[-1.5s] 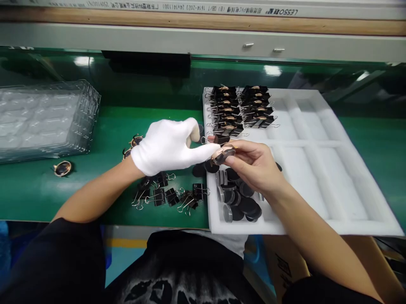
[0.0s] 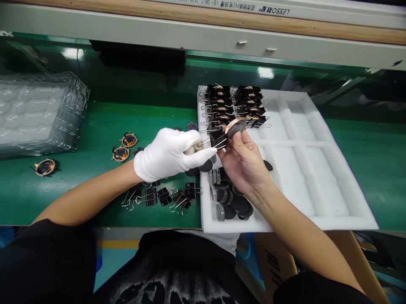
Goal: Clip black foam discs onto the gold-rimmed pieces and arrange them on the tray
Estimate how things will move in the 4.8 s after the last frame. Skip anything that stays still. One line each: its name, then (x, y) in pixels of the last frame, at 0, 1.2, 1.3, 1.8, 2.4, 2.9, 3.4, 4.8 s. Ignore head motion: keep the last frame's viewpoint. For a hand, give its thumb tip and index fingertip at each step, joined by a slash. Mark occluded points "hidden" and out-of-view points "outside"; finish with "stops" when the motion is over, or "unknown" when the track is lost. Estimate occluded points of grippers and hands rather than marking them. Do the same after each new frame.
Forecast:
gold-rimmed piece with black foam disc: (235, 127) (233, 128) (244, 123) (237, 135) (222, 152) (229, 146) (234, 153) (263, 126)
black binder clip: (218, 139) (223, 136) (236, 133) (232, 148) (210, 162) hidden hidden hidden
black binder clip: hidden hidden hidden (167, 165) (215, 137) (211, 140) (217, 150) (247, 128)
left hand: (212, 150)/(189, 154) (214, 147)/(197, 148) (197, 144)/(185, 149) (175, 165)/(162, 168) (206, 143)/(190, 143) (204, 136)/(175, 145) (208, 153)/(191, 153) (206, 142)/(208, 138)
right hand: (233, 130)/(226, 130) (232, 130)/(225, 131) (244, 124)/(236, 125) (235, 131)/(229, 133) (215, 153)/(209, 149) (223, 146)/(220, 147) (221, 156)/(216, 152) (256, 130)/(256, 121)

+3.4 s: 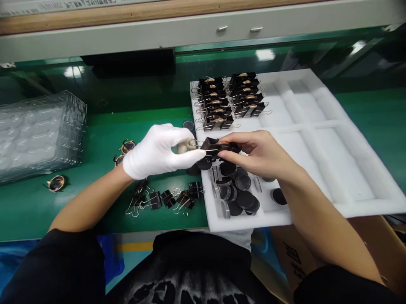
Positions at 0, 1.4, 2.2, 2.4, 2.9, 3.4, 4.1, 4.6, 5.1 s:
gold-rimmed piece with black foam disc: (227, 149) (260, 114) (252, 118) stops
gold-rimmed piece: (119, 163) (119, 163) (119, 163) (118, 167) (191, 153) (220, 136) (224, 140) (223, 141) (224, 150)
black foam disc: hidden (267, 153) (267, 153) (264, 145) (217, 148) (220, 138) (226, 140) (224, 141) (227, 149)
black binder clip: (211, 148) (245, 119) hidden hidden hidden hidden hidden hidden hidden
black binder clip: (194, 190) (194, 190) (194, 190) (194, 190) (194, 190) (194, 190) hidden hidden (185, 165)
left hand: (202, 152)/(186, 154) (198, 141)/(202, 136) (124, 175)/(119, 145) (128, 170)/(125, 149) (196, 157)/(202, 106) (220, 151)/(228, 121) (200, 184)/(202, 188) (190, 183)/(198, 191) (188, 152)/(186, 157)
right hand: (216, 153)/(212, 150) (255, 119)/(254, 110) (267, 154)/(264, 150) (263, 141)/(255, 143) (219, 143)/(218, 132) (221, 139)/(223, 129) (226, 137)/(232, 132) (225, 139)/(230, 133) (228, 148)/(228, 141)

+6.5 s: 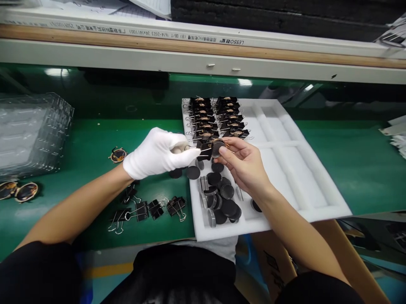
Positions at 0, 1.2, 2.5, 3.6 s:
gold-rimmed piece: (218, 148) (216, 166) (224, 162) (227, 161)
black foam disc: (218, 149) (218, 168) (226, 163) hidden
black binder clip: (204, 149) (218, 183) hidden hidden
black binder clip: (176, 205) (186, 167) (202, 156) (218, 161)
left hand: (196, 150)/(175, 160) (185, 156)/(155, 161) (199, 161)/(171, 163) (211, 158)/(198, 184)
right hand: (218, 148)/(220, 143) (213, 170)/(206, 165) (217, 167)/(213, 162) (226, 162)/(217, 163)

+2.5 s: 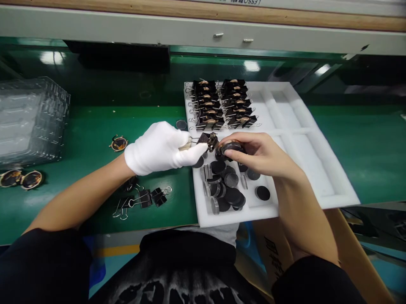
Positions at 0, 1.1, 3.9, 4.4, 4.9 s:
gold-rimmed piece: (230, 149) (230, 147) (258, 85) stops
gold-rimmed piece: (32, 179) (32, 179) (32, 179) (32, 179) (73, 162)
gold-rimmed piece: (11, 178) (11, 178) hidden outside hidden
black foam disc: hidden hidden (256, 169) (254, 165) (251, 161)
black binder clip: (206, 142) (223, 148) hidden hidden hidden
left hand: (202, 148)/(172, 150) (216, 145)/(200, 172) (102, 138)/(102, 133) outside (93, 174)/(91, 164)
right hand: (222, 154)/(217, 148) (231, 149)/(221, 149) (252, 171)/(252, 166) unknown

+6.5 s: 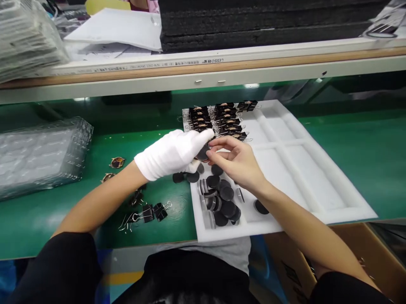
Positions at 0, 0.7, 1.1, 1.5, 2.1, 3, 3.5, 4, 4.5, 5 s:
gold-rimmed piece: (202, 152) (199, 163) (198, 164) (206, 168) (204, 165) (208, 154) (222, 147) (203, 171) (207, 170) (213, 157)
black foam disc: (204, 152) (200, 164) (198, 165) (207, 169) (205, 167) (208, 156) (223, 149) (204, 173) (207, 172) (213, 158)
black binder clip: hidden hidden (144, 174) (196, 164) (198, 163) (200, 159) (224, 161) hidden hidden hidden
black binder clip: (160, 211) (160, 211) (160, 211) (160, 211) (160, 211) (160, 211) (166, 211) (201, 160) (202, 162) (194, 156)
left hand: (196, 154)/(208, 136) (174, 171)/(163, 173) (144, 171)/(126, 179) (186, 161)/(169, 178) (194, 170)/(170, 174) (193, 166)/(173, 172) (171, 204)/(153, 204) (198, 163)/(182, 170) (198, 173)/(176, 174) (188, 158)/(167, 168)
right hand: (204, 153)/(207, 147) (198, 166)/(199, 163) (197, 166)/(197, 163) (204, 170)/(201, 165) (203, 166)/(201, 163) (206, 156)/(208, 153) (218, 147)/(218, 149) (199, 175)/(196, 174) (200, 176)/(200, 173) (205, 162)/(208, 162)

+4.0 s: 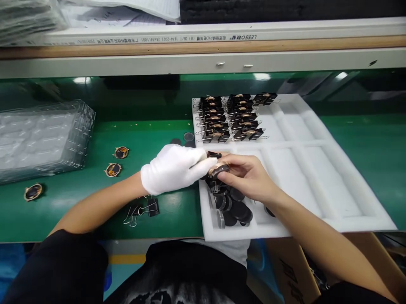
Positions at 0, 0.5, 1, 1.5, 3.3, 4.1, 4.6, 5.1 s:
gold-rimmed piece: (219, 170) (223, 169) (229, 154) (232, 175) (287, 98) (275, 101) (267, 104) (267, 104)
black foam disc: (220, 171) (224, 171) (230, 155) (233, 177) hidden hidden hidden hidden
black binder clip: (214, 156) (215, 158) (207, 152) (213, 171) hidden hidden hidden hidden
left hand: (212, 160)/(193, 166) (212, 170)/(187, 169) (202, 153)/(178, 163) (208, 179)/(184, 179) (194, 163)/(185, 168) (195, 167)/(181, 174) (181, 169)/(169, 175) (121, 163)/(122, 147)
right hand: (215, 174)/(211, 172) (217, 175)/(216, 171) (220, 159)/(223, 158) (229, 184)/(232, 179) (279, 98)/(279, 96) unknown

